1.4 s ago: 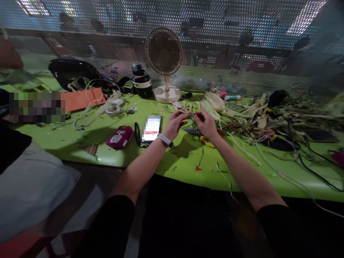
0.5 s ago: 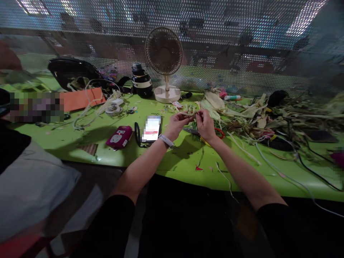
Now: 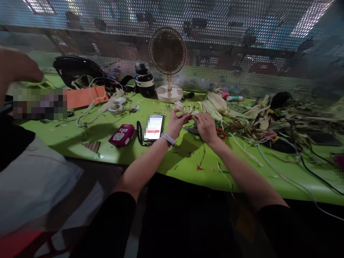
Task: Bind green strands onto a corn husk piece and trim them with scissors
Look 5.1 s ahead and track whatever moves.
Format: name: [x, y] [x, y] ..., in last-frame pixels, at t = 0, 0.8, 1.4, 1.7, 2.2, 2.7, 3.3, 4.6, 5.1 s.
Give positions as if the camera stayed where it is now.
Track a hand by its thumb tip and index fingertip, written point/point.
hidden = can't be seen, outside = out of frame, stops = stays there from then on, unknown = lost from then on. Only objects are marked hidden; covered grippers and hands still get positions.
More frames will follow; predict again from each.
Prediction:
left hand: [192, 114]/[182, 111] [197, 119]/[196, 117] [198, 118]/[197, 114] [196, 117]/[196, 112] [194, 116]/[194, 111] [195, 120]/[193, 117] [192, 118]/[195, 116] [194, 118]/[196, 116] [195, 117]/[193, 115]
right hand: [194, 118]/[191, 116] [195, 114]/[196, 117] [199, 109]/[197, 116] [199, 117]/[199, 118] [199, 116]/[199, 113] [196, 118]/[192, 118] [196, 116]/[195, 117] [197, 115]/[195, 117] [198, 113]/[198, 115]

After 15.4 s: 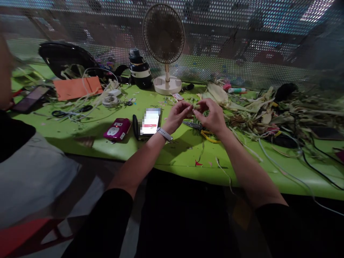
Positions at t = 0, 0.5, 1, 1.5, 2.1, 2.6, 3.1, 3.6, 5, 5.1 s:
right hand: [194, 112]/[195, 107] [197, 111]/[197, 108] [196, 112]/[195, 109] [197, 112]/[194, 109] [203, 103]/[202, 104] [194, 108]/[197, 108] [196, 109]/[196, 107] [194, 111]/[195, 107] [199, 108]/[199, 109] [198, 109]/[198, 109]

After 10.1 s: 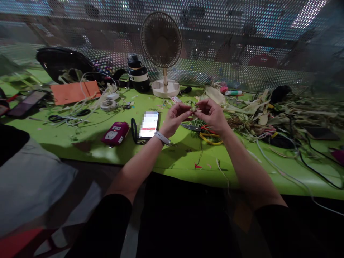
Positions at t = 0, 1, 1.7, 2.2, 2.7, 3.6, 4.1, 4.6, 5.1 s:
right hand: [193, 114]/[196, 106] [191, 114]/[194, 110] [196, 111]/[198, 109] [196, 111]/[198, 108] [194, 111]/[192, 113] [196, 112]/[196, 114] [194, 109]/[199, 112] [191, 112]/[194, 118] [196, 107]/[199, 115]

